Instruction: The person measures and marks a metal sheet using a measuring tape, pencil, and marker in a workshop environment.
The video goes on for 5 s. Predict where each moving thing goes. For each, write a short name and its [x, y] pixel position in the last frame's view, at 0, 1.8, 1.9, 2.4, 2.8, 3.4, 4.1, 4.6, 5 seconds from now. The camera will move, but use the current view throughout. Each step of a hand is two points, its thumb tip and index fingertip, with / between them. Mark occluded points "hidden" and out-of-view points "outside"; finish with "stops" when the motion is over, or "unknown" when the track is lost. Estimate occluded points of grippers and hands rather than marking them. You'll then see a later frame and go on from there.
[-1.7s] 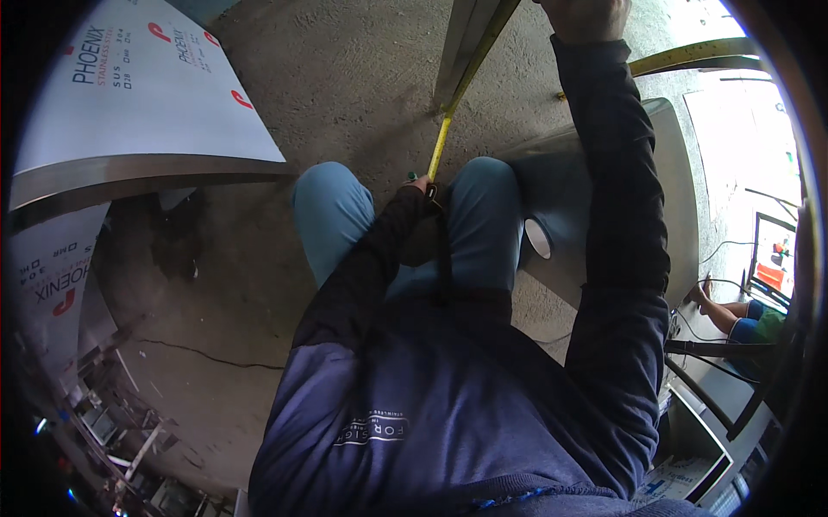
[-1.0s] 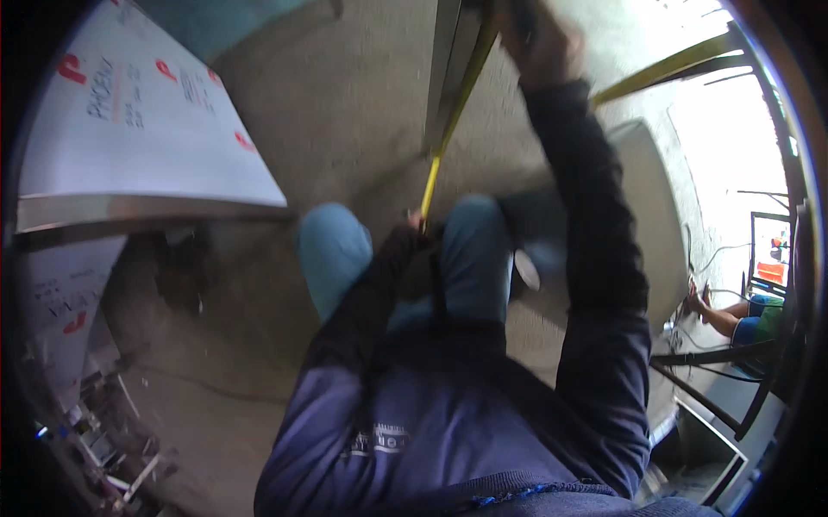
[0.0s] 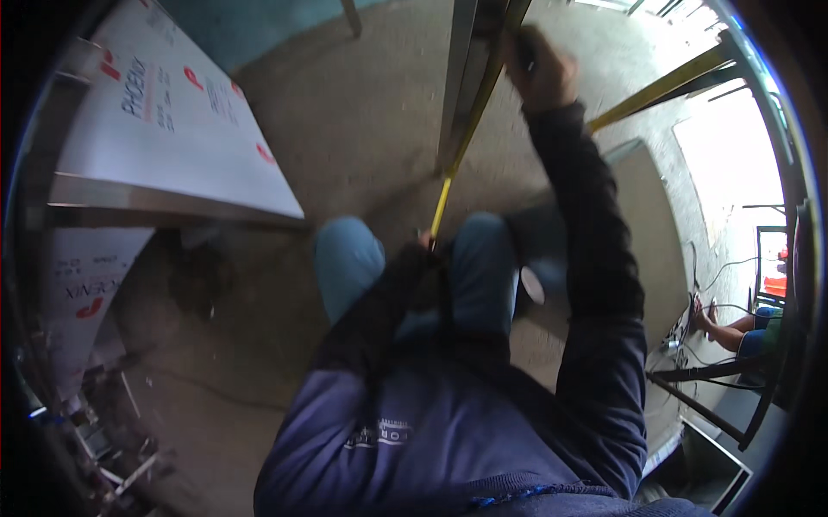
yellow and black tape measure: [432, 244] [403, 242] [421, 266] [390, 406] outside outside hidden hidden hidden
left hand: [439, 251]/[430, 241] [442, 248]/[439, 249] [425, 267]/[422, 262] [372, 338]/[368, 330] outside outside unknown
right hand: [494, 36]/[503, 34] [499, 42]/[510, 35] [467, 59]/[482, 54] [711, 183]/[719, 187] [633, 440]/[617, 410] outside outside unknown

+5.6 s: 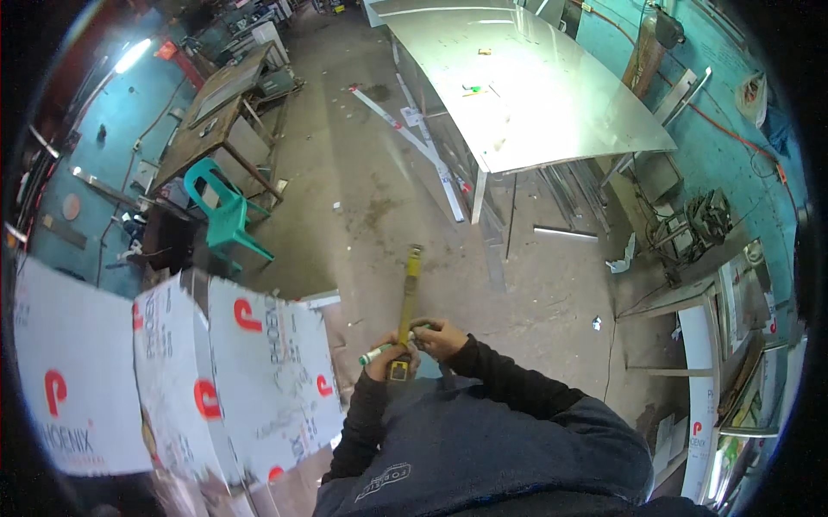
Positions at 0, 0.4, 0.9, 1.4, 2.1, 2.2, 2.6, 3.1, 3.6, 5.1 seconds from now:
yellow and black tape measure: [400, 370] [355, 222] [357, 135] [336, 88] [424, 52] [424, 49] [420, 36] stops
green and white marker: [386, 348] [414, 181] [406, 136] [368, 57] [421, 46] [423, 44] [408, 26] [417, 19] [419, 29] [424, 28]
green marker cap: [457, 292] [429, 174] hidden hidden hidden hidden [405, 30] [403, 29] [415, 48] [414, 47]
left hand: [401, 346]/[410, 342] [349, 202]/[352, 198] [351, 117]/[352, 123] [342, 86]/[336, 84] [419, 55]/[432, 49] [418, 52]/[431, 45] [407, 27]/[407, 30] [422, 19]/[420, 22] [419, 30]/[422, 31] [424, 31]/[426, 32]
right hand: [417, 328]/[406, 329] [436, 164]/[428, 170] [411, 116]/[407, 126] [379, 55]/[378, 60] [416, 43]/[415, 45] [418, 42]/[415, 45] [405, 29]/[400, 31] [401, 28]/[403, 31] [417, 46]/[417, 48] [417, 47]/[416, 47]

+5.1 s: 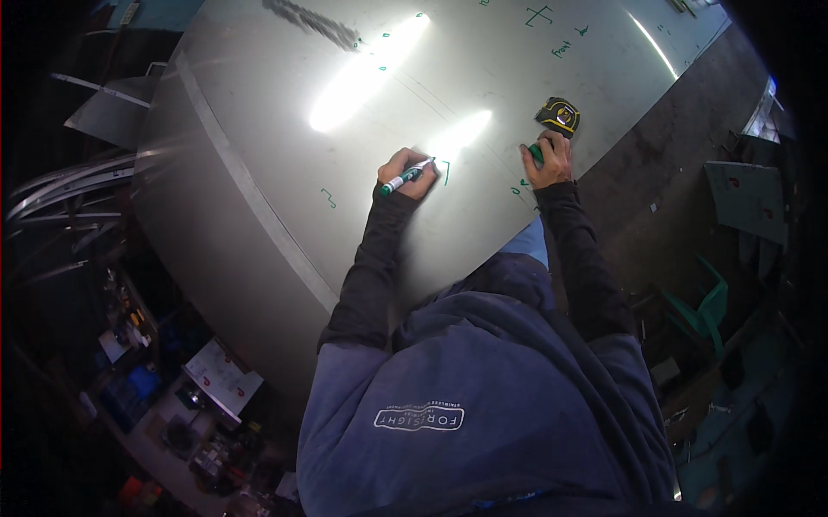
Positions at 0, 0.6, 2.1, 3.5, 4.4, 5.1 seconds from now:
green and white marker: [408, 176] [412, 206] [415, 196] [434, 215] [445, 189] [449, 237]
left hand: [430, 164]/[422, 160] [433, 194]/[425, 189] [438, 185]/[431, 180] [453, 207]/[448, 202] [465, 181]/[460, 176] [455, 220]/[462, 206]

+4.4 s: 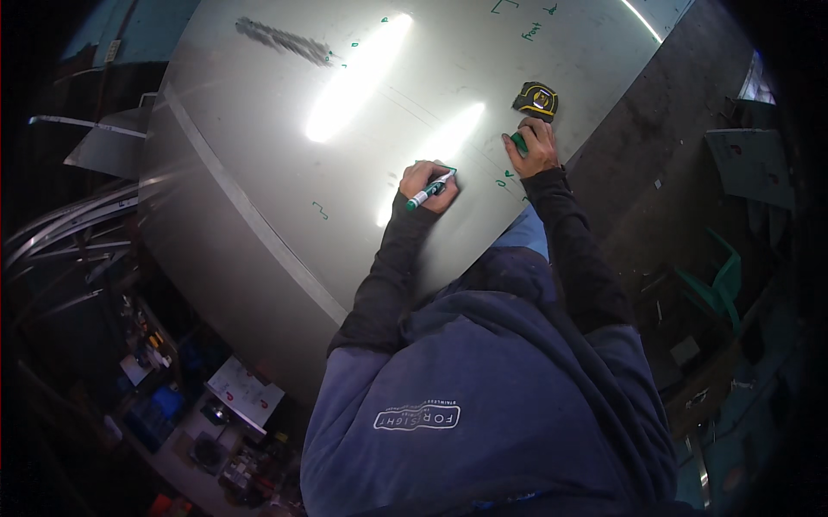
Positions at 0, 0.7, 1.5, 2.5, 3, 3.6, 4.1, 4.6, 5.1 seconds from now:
green and white marker: [431, 189] [440, 237] [417, 245] [640, 145] [694, 79] [751, 98] [698, 105] [682, 264] [726, 269]
green marker cap: hidden [521, 141] [523, 138] [659, 190] [706, 104] [748, 103] [704, 121] [689, 260] [730, 261]
left hand: [450, 179]/[445, 175] [445, 219]/[449, 204] [430, 227]/[418, 205] [663, 149]/[650, 170] [708, 88]/[700, 91] [754, 109]/[750, 111] [707, 107]/[704, 112] [687, 255]/[687, 255] [728, 257]/[727, 253]

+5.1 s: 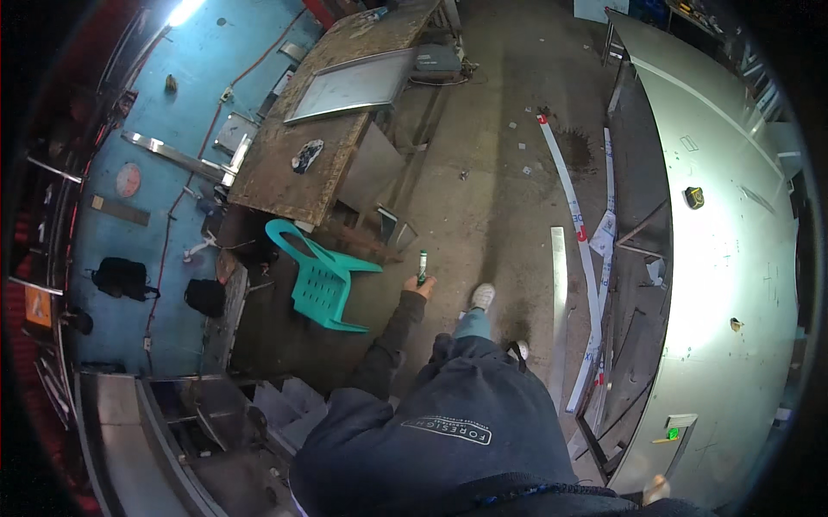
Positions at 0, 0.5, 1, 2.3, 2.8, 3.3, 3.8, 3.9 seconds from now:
green and white marker: [423, 266] [447, 262] [328, 249] [354, 146] [505, 93] [576, 103] [643, 115] [650, 108]
clear bottle: [656, 491] [492, 250] [316, 220] [343, 131] [497, 82] [580, 97] [654, 110] [659, 103]
round patterned rag: [307, 156] [307, 156] [307, 156] [373, 104] [546, 89] [604, 124] [663, 148] [673, 145]
left hand: [432, 277]/[430, 282] [459, 269]/[448, 238] [344, 239]/[320, 231] [362, 148]/[352, 146] [496, 106]/[511, 79] [557, 103]/[583, 91] [630, 116]/[649, 113] [643, 116]/[657, 112]
right hand: [670, 472]/[673, 474] [495, 270]/[516, 237] [343, 218]/[328, 199] [395, 100]/[391, 113] [566, 102]/[551, 107] [619, 134]/[601, 140] [675, 162]/[656, 160] [683, 158]/[665, 156]

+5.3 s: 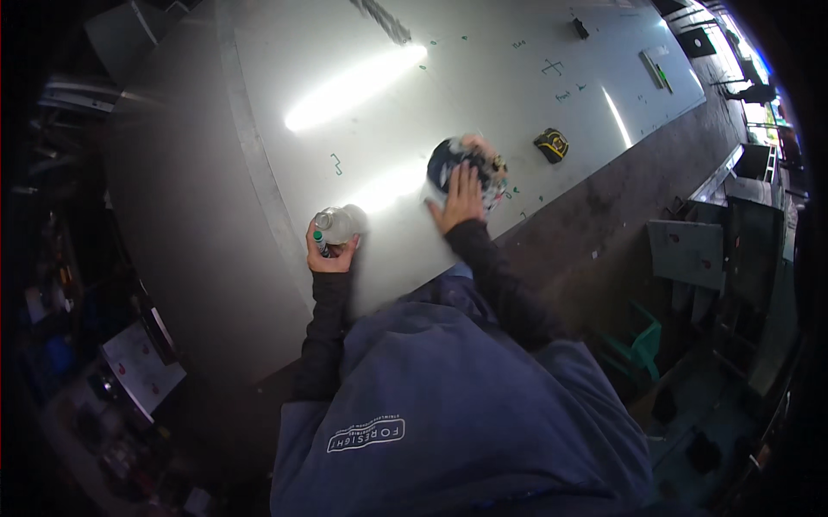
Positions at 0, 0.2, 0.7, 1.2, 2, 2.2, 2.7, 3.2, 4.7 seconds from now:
green and white marker: [318, 239] [319, 245] [321, 195] [343, 116] [393, 237] [399, 224] [319, 247] [314, 260] [274, 188]
green marker cap: hidden hidden hidden hidden [423, 264] [428, 247] [358, 229] [349, 243] [429, 263]
clear bottle: [335, 229] [335, 234] [345, 185] [367, 112] [371, 107] stops
round patterned rag: [467, 172] [447, 199] [459, 119] [532, 80] [532, 80] [532, 80] [534, 78] [469, 193] [531, 84]
left hand: [355, 236]/[317, 216] [356, 241]/[319, 218] [366, 192]/[330, 172] [381, 128]/[348, 109] [421, 250]/[420, 248] [428, 223]/[426, 238] [331, 225]/[339, 229] [325, 240]/[333, 243] [291, 170]/[297, 178]
right hand: [424, 206]/[454, 170] [412, 225]/[443, 189] [479, 128]/[473, 106] [484, 172]/[487, 153] [424, 267]/[425, 269] [427, 256]/[433, 251] [508, 93]/[520, 68] [462, 205]/[468, 193] [428, 261]/[434, 254]

